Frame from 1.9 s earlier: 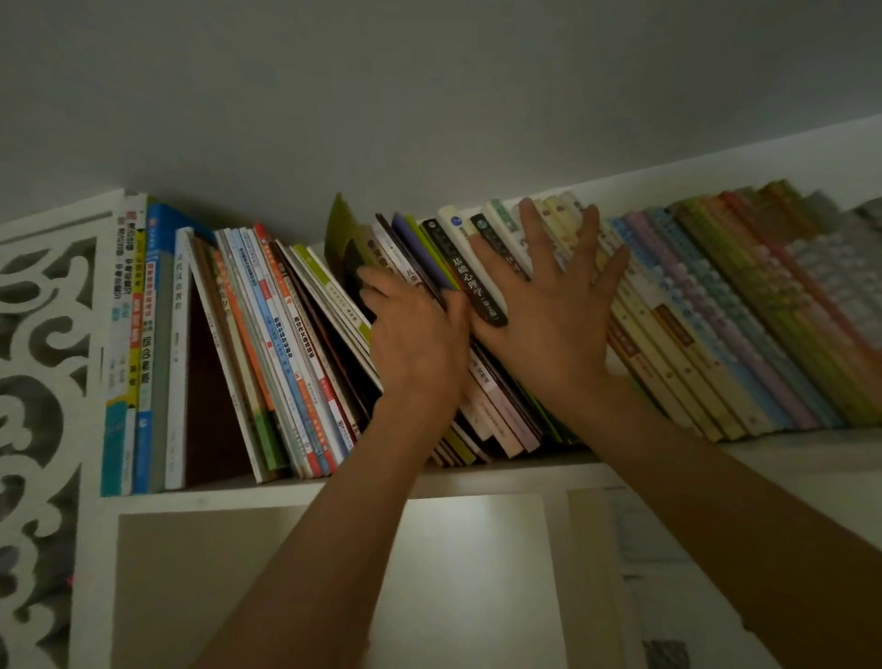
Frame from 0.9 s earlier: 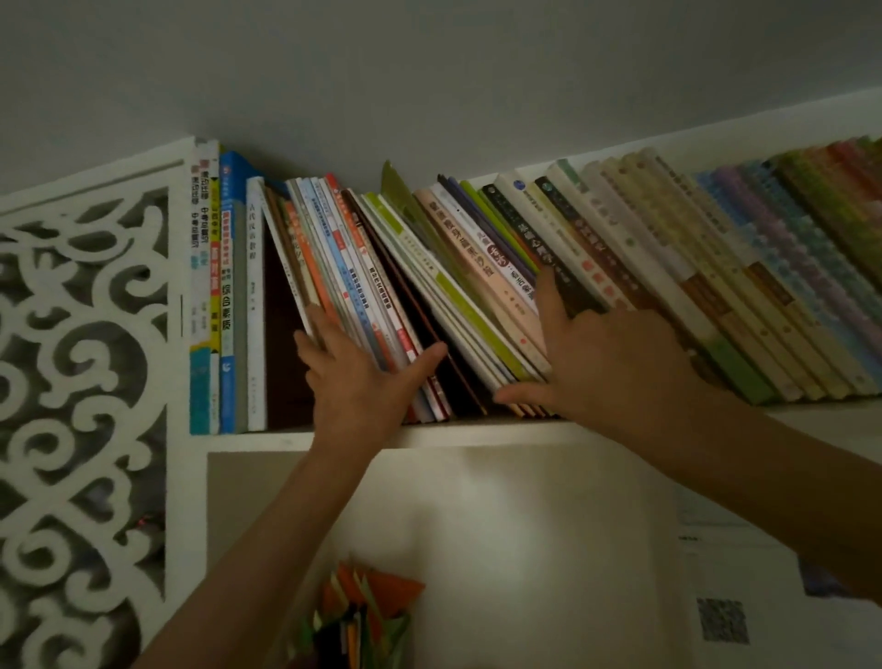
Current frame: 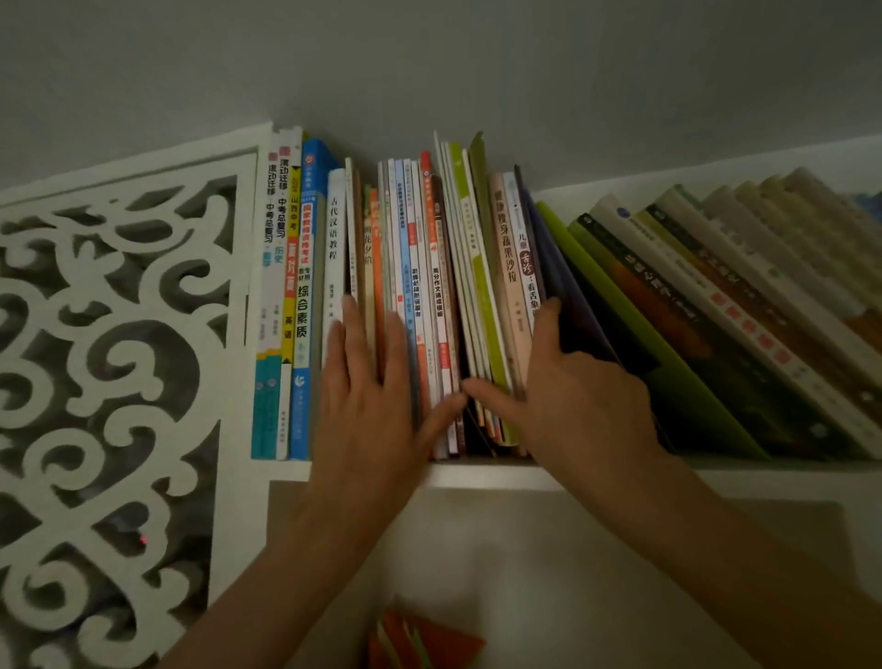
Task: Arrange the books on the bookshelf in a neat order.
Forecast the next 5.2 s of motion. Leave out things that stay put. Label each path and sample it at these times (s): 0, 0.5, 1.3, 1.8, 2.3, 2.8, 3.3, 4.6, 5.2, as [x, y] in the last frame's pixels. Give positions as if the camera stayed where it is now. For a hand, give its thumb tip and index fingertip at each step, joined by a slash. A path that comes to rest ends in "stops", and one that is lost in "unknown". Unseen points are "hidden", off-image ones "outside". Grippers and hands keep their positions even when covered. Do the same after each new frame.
thin lime-green booklet: [648, 345] [648, 345] [648, 345] [650, 335] [596, 313] [574, 291] [553, 304] stops
green book with black spine: [696, 338] [696, 338] [696, 338] [677, 319] [661, 316] [658, 332] [650, 331] [586, 303] [577, 314]
white book with red title: [737, 324] [737, 324] [737, 324] [704, 307] [682, 304] [701, 323] [688, 325] [615, 298] [612, 312]
yellow-green book with brown spine: [779, 324] [779, 324] [779, 324] [747, 313] [729, 315] [763, 326] [739, 331] [645, 304] [637, 316]
white book with green ends: [799, 297] [799, 297] [799, 297] [781, 304] [776, 311] [794, 316] [764, 318] [666, 296] [658, 307]
set of cream-yellow books: [827, 262] [827, 262] [827, 262] [827, 262] [827, 262] [803, 316] [780, 316] [726, 302] [738, 298]
left hand: [468, 381]/[392, 299] [455, 366]/[431, 281] [565, 379]/[534, 303] [614, 351]/[565, 254] [590, 359]/[570, 311] [729, 313]/[670, 293] [767, 331]/[613, 268] [743, 375]/[718, 322] outside/[779, 297]
right hand: [464, 377]/[544, 285] [481, 428]/[472, 320] [660, 333]/[759, 247] [671, 342]/[736, 243] [624, 319]/[689, 215] outside [845, 363]/outside [871, 357]/[854, 349] outside

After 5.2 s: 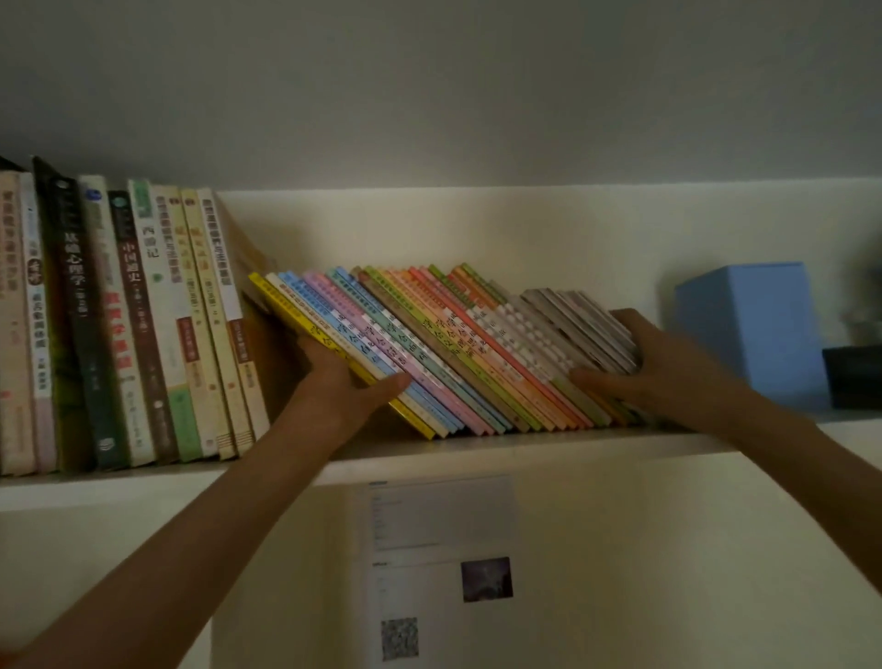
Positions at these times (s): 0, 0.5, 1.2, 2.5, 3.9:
set of thin multicoloured books: [434, 352] [383, 340] [360, 340] [344, 333] [273, 327]
bunch of thin grey booklets: [593, 352] [505, 313] [487, 350] [494, 347] [494, 347]
left hand: [408, 374]/[321, 314] [342, 362]/[261, 308] [357, 422]/[299, 275] [189, 425]/[183, 359] [105, 378]/[93, 297]
right hand: [569, 381]/[587, 324] [478, 305]/[508, 300] [457, 382]/[487, 259] [285, 425]/[284, 364] [181, 418]/[228, 326]

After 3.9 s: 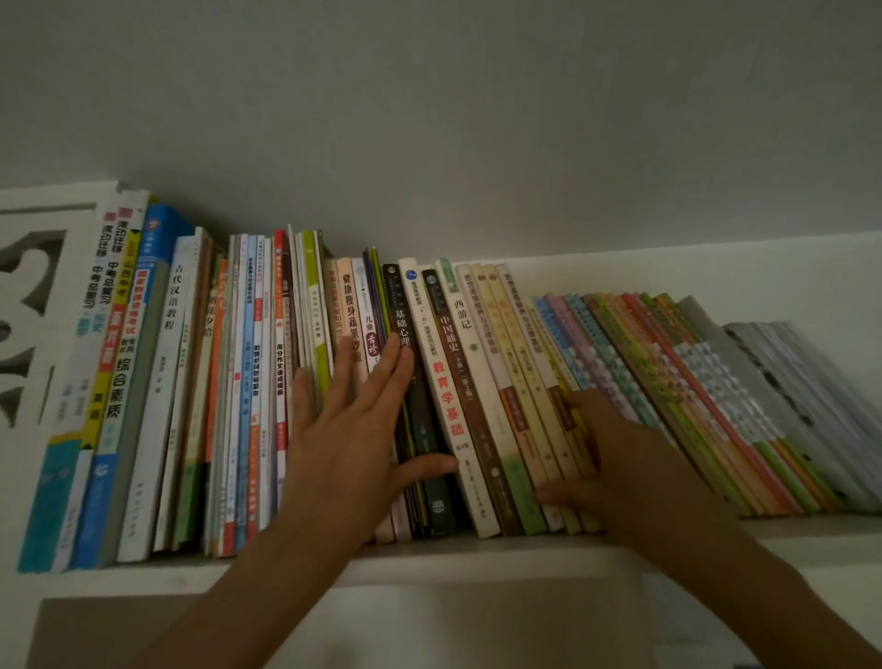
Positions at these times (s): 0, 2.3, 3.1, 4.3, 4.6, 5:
yellow-green book with brown spine: [470, 400] [470, 400] [458, 392] [710, 320] [663, 328] [668, 321]
white book with green ends: [488, 396] [488, 396] [488, 396] [488, 396] [465, 386] [474, 386]
set of cream-yellow books: [531, 393] [514, 387] [514, 387] [514, 387] [514, 387] hidden
left hand: [456, 443]/[399, 364] [463, 451]/[424, 361] [384, 354]/[382, 290] [487, 385]/[443, 320] [467, 379]/[467, 321] [450, 383]/[499, 332]
right hand: [523, 485]/[540, 390] [525, 381]/[537, 329] [430, 272]/[414, 244] [678, 265]/[667, 284] [643, 275]/[632, 302] [651, 275]/[630, 273]

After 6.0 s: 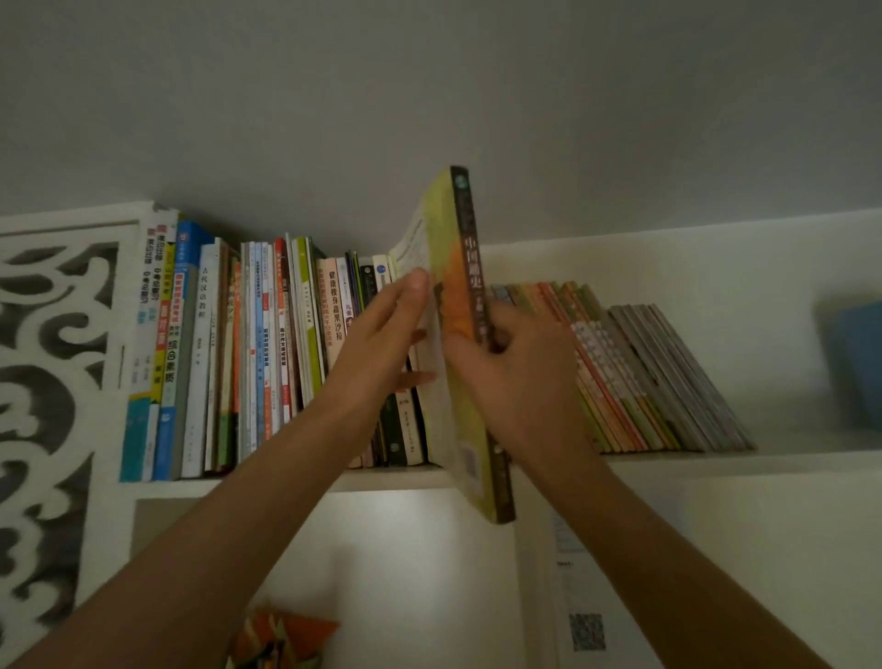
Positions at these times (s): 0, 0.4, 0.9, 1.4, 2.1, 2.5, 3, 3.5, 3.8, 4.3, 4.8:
yellow-green book with brown spine: [466, 345] [377, 390] [376, 390] [401, 368] [450, 357] [435, 356] [425, 360] [441, 362] [464, 357] [443, 360] [451, 361]
set of cream-yellow books: hidden [454, 347] [476, 345] [486, 345] [490, 344] [501, 347] [491, 337] [490, 340] [493, 351] [491, 351] [499, 346]
set of thin multicoloured books: [593, 366] [576, 369] [583, 366] [599, 361] [599, 364] [603, 362] [601, 365] [600, 365] [594, 367] [602, 366] [612, 362]
left hand: [423, 264]/[440, 262] [376, 329]/[372, 297] [374, 331]/[360, 286] [386, 306]/[385, 279] [453, 314]/[418, 271] [441, 320]/[463, 259] [448, 344]/[443, 310] [468, 289]/[455, 293] [507, 394]/[463, 271] [473, 420]/[430, 279] [473, 401]/[459, 296]
right hand: [435, 315]/[442, 352] [451, 352]/[490, 319] [455, 364]/[504, 316] [485, 355]/[524, 314] [477, 354]/[520, 305] [481, 351]/[520, 303] [485, 348]/[525, 298] [478, 351]/[516, 303] [471, 362]/[506, 306] [472, 358]/[502, 307] [493, 346]/[525, 304]

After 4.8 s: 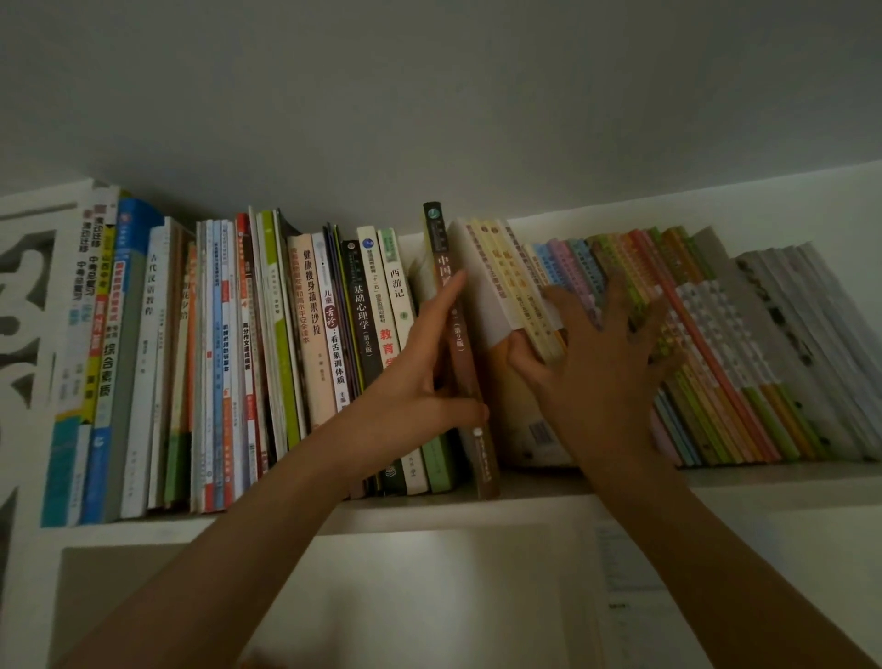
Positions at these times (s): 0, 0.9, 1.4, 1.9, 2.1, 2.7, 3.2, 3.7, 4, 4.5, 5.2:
green book with black spine: [371, 366] [371, 366] [371, 366] [376, 366] [378, 368] [373, 369] [376, 361] [369, 359] [357, 350] [330, 338] [411, 357]
yellow-green book with brown spine: [459, 352] [441, 361] [441, 361] [441, 361] [441, 361] [452, 363] [482, 360] [496, 354] [497, 355] [494, 354] [521, 349]
set of cream-yellow books: [521, 334] [495, 352] [488, 350] [492, 350] [493, 350] [516, 374] [538, 368] [552, 366] [551, 363] [550, 364] [570, 358]
set of thin multicoloured books: [668, 348] [650, 355] [648, 354] [648, 354] [648, 354] [648, 354] [663, 341] [672, 333] [675, 331] [681, 334] [699, 330]
left hand: [491, 405]/[465, 263] [467, 420]/[404, 300] [380, 372]/[343, 300] [371, 273]/[349, 221] [363, 260]/[351, 224] [334, 253]/[355, 226] [389, 274]/[361, 214] [390, 306]/[372, 281] [396, 338]/[333, 290] [354, 298]/[330, 235] [399, 321]/[357, 255]
right hand: [514, 331]/[553, 276] [481, 342]/[506, 301] [461, 371]/[494, 287] [465, 375]/[511, 299] [449, 353]/[515, 290] [411, 276]/[407, 222] [451, 272]/[451, 224] [466, 278]/[480, 216] [468, 276]/[479, 217] [463, 276]/[476, 222] [495, 272]/[507, 220]

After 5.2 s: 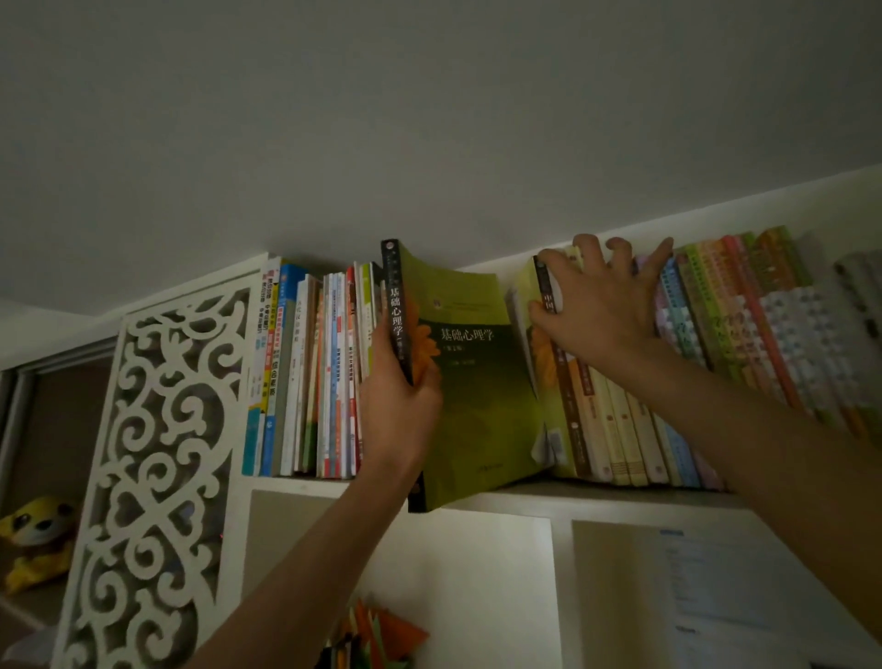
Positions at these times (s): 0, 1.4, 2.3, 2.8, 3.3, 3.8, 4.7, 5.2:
green book with black spine: [448, 375] [475, 378] stops
yellow-green book with brown spine: [561, 367] [538, 372] [490, 379] stops
set of cream-yellow books: [617, 375] [598, 379] [543, 368] [524, 372] [519, 376] stops
set of thin multicoloured books: [737, 352] [725, 355] [676, 373] [635, 378] [605, 361] stops
bunch of thin grey booklets: [861, 303] [861, 303] outside [791, 376] [788, 380] [788, 380] hidden hidden
left hand: [433, 349]/[403, 302] [500, 379]/[462, 314] [621, 440]/[533, 322] [600, 457]/[546, 332] [472, 414]/[451, 333] [404, 365]/[398, 307] [378, 355]/[330, 294] [367, 377]/[330, 315]
right hand: [532, 300]/[546, 252] [508, 304]/[519, 253] [831, 372]/outside [744, 408]/[854, 402] [592, 356]/[648, 319] [432, 352]/[443, 324] [400, 288]/[391, 254] [387, 289]/[398, 274]

